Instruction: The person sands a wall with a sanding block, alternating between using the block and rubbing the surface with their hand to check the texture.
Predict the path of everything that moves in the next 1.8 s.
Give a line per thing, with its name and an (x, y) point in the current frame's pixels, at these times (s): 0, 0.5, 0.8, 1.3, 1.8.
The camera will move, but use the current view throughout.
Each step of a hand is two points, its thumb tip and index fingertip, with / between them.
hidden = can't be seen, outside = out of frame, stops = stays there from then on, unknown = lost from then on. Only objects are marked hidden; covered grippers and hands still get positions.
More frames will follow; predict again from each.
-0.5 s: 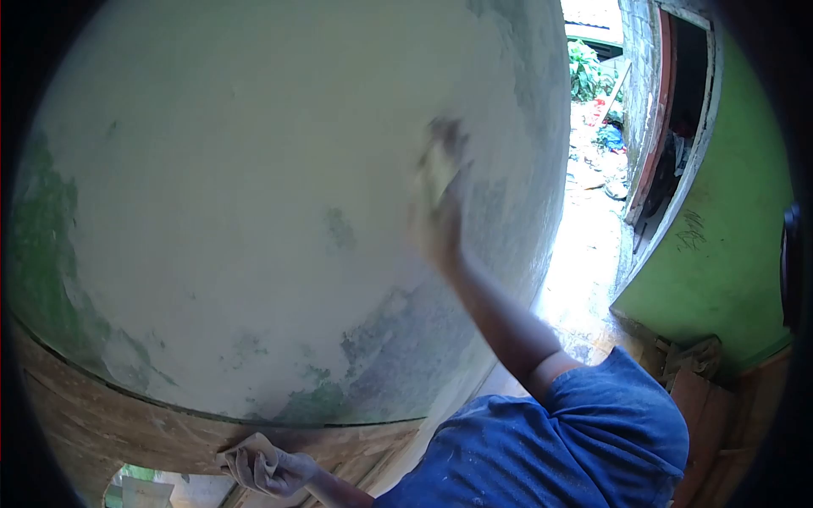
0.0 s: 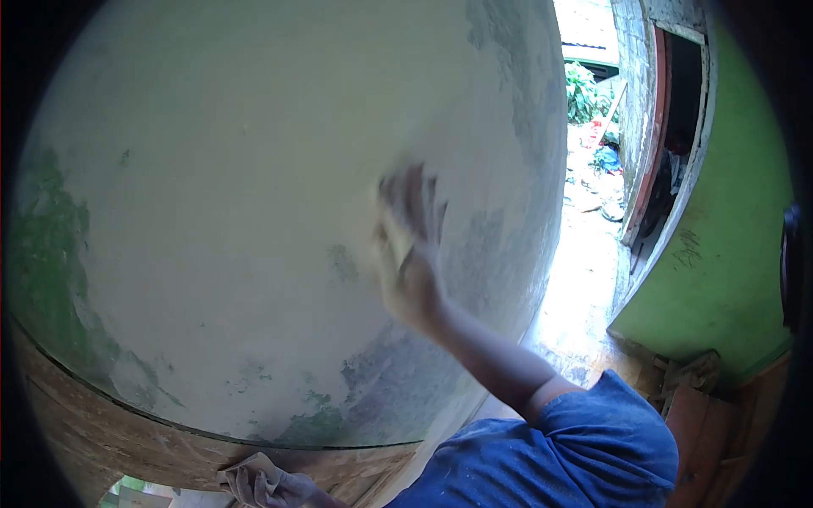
worn gray sandpaper pad: (399, 222) (291, 183) (256, 210) (306, 120) (309, 76)
right hand: (389, 210)/(395, 167) (280, 201)/(250, 164) (250, 221)/(220, 186) (273, 167)/(245, 127) (276, 162)/(244, 113)

